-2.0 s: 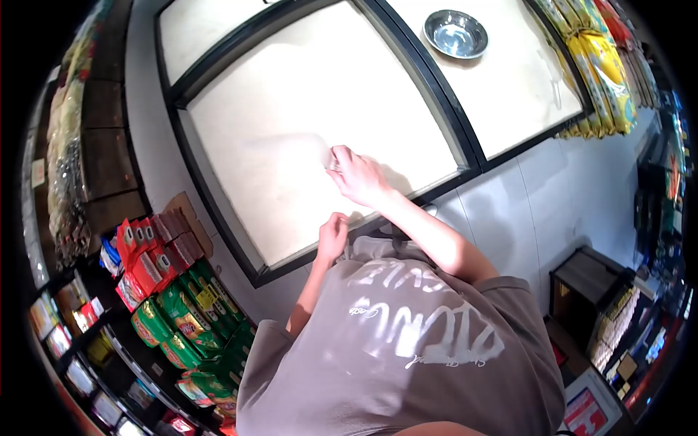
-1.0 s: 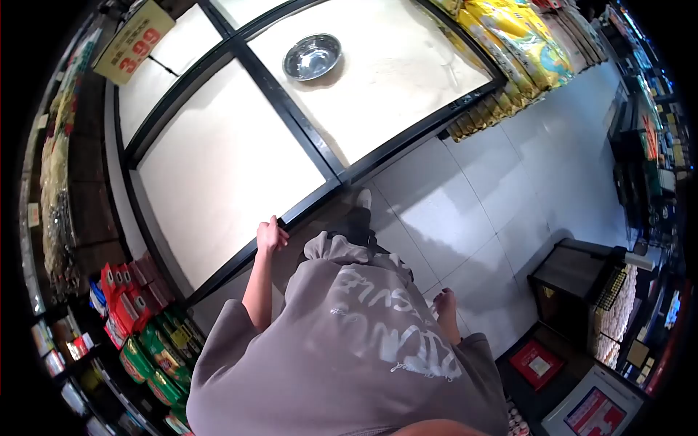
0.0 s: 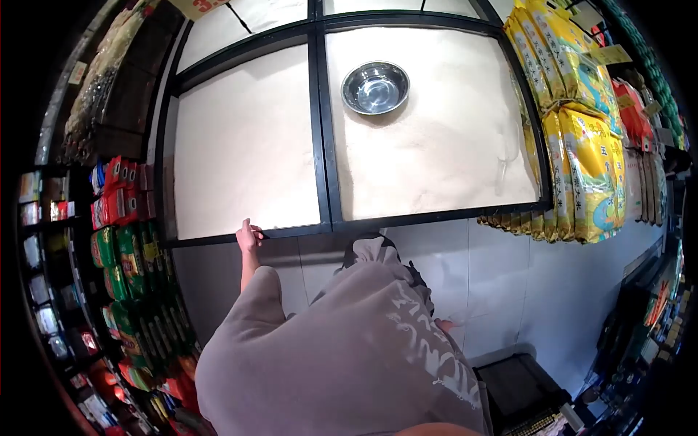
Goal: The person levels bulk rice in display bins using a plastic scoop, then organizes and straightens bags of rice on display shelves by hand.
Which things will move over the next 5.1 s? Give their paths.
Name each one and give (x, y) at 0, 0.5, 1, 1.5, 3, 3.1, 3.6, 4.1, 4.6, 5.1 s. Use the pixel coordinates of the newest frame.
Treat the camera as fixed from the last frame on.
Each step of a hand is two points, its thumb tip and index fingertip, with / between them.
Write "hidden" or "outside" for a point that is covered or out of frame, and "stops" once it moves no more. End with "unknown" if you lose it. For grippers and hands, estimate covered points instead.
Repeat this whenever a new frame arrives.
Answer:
clear plastic scoop: (462, 316) (464, 264) (473, 266) (482, 268) (251, 174) (257, 149) (235, 189) (233, 141) (244, 116) (226, 174)
left hand: (244, 219)/(256, 230) (353, 265)/(352, 266) (354, 319)/(354, 320) (342, 331)/(345, 332) (289, 331)/(294, 333) (285, 327)/(291, 329) (279, 322)/(283, 322) (281, 326)/(283, 327) (286, 329)/(289, 331) (288, 330)/(291, 333)
right hand: (442, 318)/(446, 322) (464, 279)/(463, 280) (462, 295)/(462, 296) (474, 286)/(474, 288) (266, 179)/(278, 172) (271, 157)/(284, 153) (249, 183)/(259, 180) (246, 146)/(258, 144) (257, 120)/(266, 117) (239, 171)/(248, 165)

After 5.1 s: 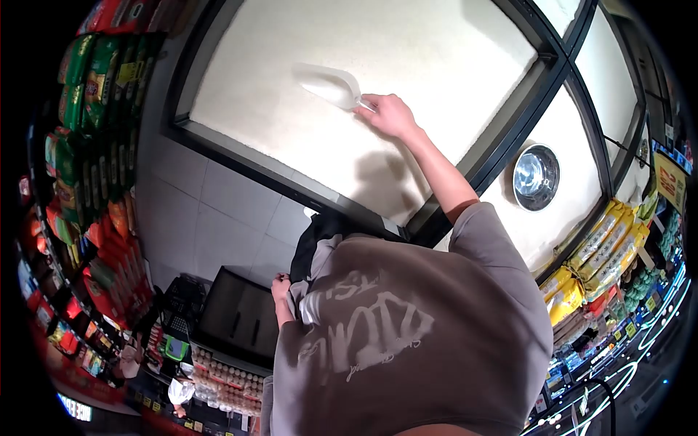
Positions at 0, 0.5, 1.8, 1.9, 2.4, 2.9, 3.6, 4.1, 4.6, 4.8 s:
clear plastic scoop: (330, 87) (406, 86) (343, 109) (352, 90) (280, 101) (371, 68) (196, 45) (214, 14) (233, 12) (232, 25)
left hand: (285, 275)/(283, 274) (284, 268)/(283, 268) (272, 257)/(275, 256) (271, 253)/(274, 253) (250, 249)/(254, 250) (229, 255)/(234, 258) (181, 225)/(186, 224) (151, 167)/(153, 173) (138, 121)/(136, 129) (131, 101)/(128, 107)
right hand: (360, 107)/(367, 99) (428, 114)/(433, 104) (378, 124)/(386, 110) (380, 114)/(391, 103) (305, 122)/(314, 116) (364, 102)/(382, 102) (202, 83)/(212, 80) (211, 50)/(220, 49) (208, 46)/(213, 58) (203, 56)/(205, 67)

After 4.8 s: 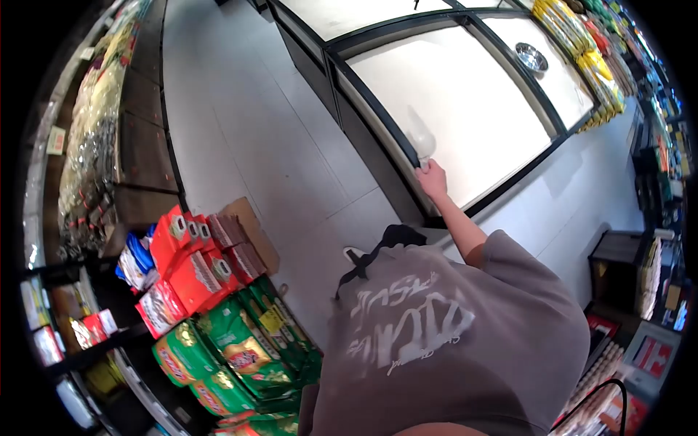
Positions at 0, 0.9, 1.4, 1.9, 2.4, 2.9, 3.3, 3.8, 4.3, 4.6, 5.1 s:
clear plastic scoop: (420, 135) (415, 91) (372, 65) (368, 69) (352, 42) (346, 27) (331, 15) (329, 12) (339, 7) outside outside
left hand: (336, 306)/(337, 313) (290, 247)/(289, 250) (290, 231)/(286, 237) (280, 206)/(278, 211) (265, 174)/(266, 177) (241, 154)/(247, 156) (245, 143)/(248, 149) (226, 80)/(229, 84) (227, 87)/(229, 93) (233, 79)/(231, 86) (219, 79)/(218, 84)
right hand: (418, 170)/(427, 174) (397, 114)/(404, 118) (362, 85)/(368, 91) (358, 90)/(368, 96) (340, 63)/(350, 67) (334, 47)/(342, 50) (321, 31)/(330, 35) (322, 17)/(330, 23) (331, 11)/(338, 17) (310, 6)/(321, 4) outside

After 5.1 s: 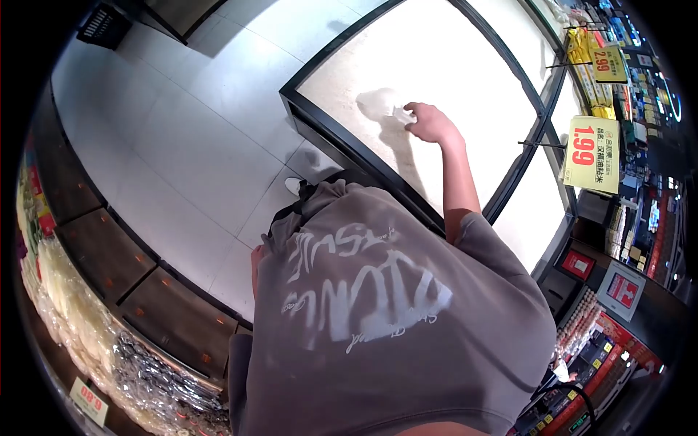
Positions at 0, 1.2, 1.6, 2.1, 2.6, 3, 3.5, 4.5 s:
clear plastic scoop: (383, 106) (381, 101) (384, 99) (386, 101) (407, 83) (407, 72) (398, 74) (456, 57)
left hand: (272, 251)/(270, 253) (220, 206)/(224, 208) (200, 176)/(202, 179) (207, 116)/(209, 122) (213, 99)/(212, 105) (222, 61)/(222, 66) (232, 42)/(232, 48) (271, 1)/(269, 6)
right hand: (411, 125)/(407, 111) (386, 95)/(391, 102) (392, 91)/(391, 97) (385, 108)/(385, 114) (417, 103)/(423, 107) (406, 84)/(410, 92) (388, 84)/(391, 91) (457, 65)/(458, 78)

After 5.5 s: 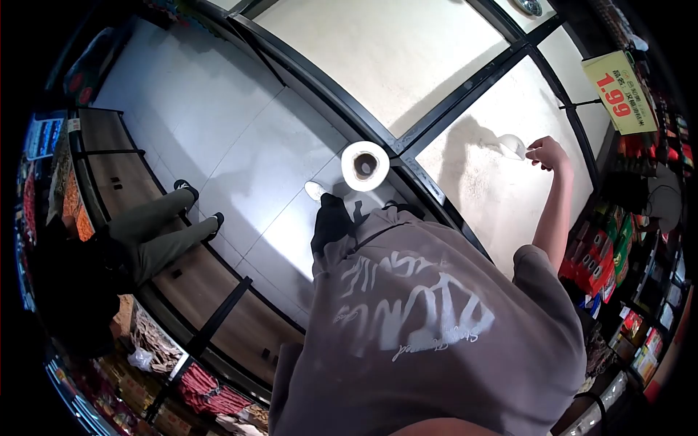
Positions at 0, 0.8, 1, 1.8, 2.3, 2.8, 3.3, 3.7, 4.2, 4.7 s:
clear plastic scoop: (508, 147) (502, 116) (498, 72) (277, 31) (354, 19) (361, 31) (335, 42) (337, 54) (423, 64) (426, 83)
left hand: (308, 277)/(312, 276) (263, 155)/(266, 158) (253, 89)/(258, 94) outside outside outside stops
right hand: (531, 156)/(533, 151) (495, 151)/(485, 147) (464, 105)/(462, 103) (285, 40)/(294, 49) (341, 30)/(345, 43) (357, 38)/(362, 54) (340, 50)/(345, 65) (346, 64)/(351, 78) (411, 71)/(402, 84) (415, 86)/(411, 95)

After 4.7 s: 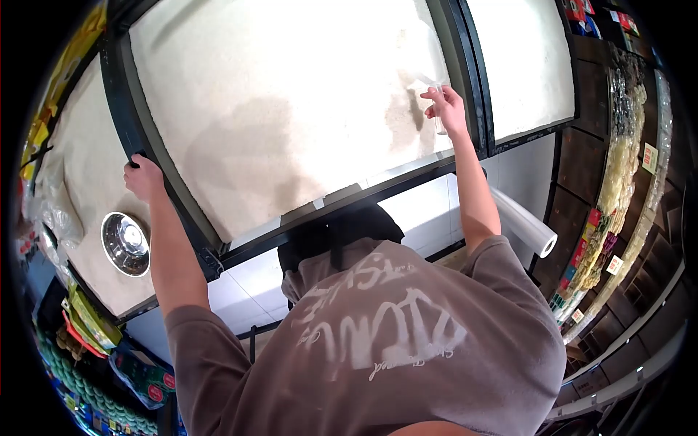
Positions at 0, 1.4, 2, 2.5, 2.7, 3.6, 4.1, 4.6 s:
clear plastic scoop: (425, 70) (319, 139) (359, 79) (352, 99) (405, 88) (364, 108) (427, 88) (228, 101)
right hand: (430, 88)/(428, 94) (356, 156)/(359, 139) (390, 101)/(397, 94) (379, 129)/(386, 125) (418, 118)/(427, 117) (397, 128)/(401, 120) (424, 116)/(427, 120) (253, 122)/(267, 117)

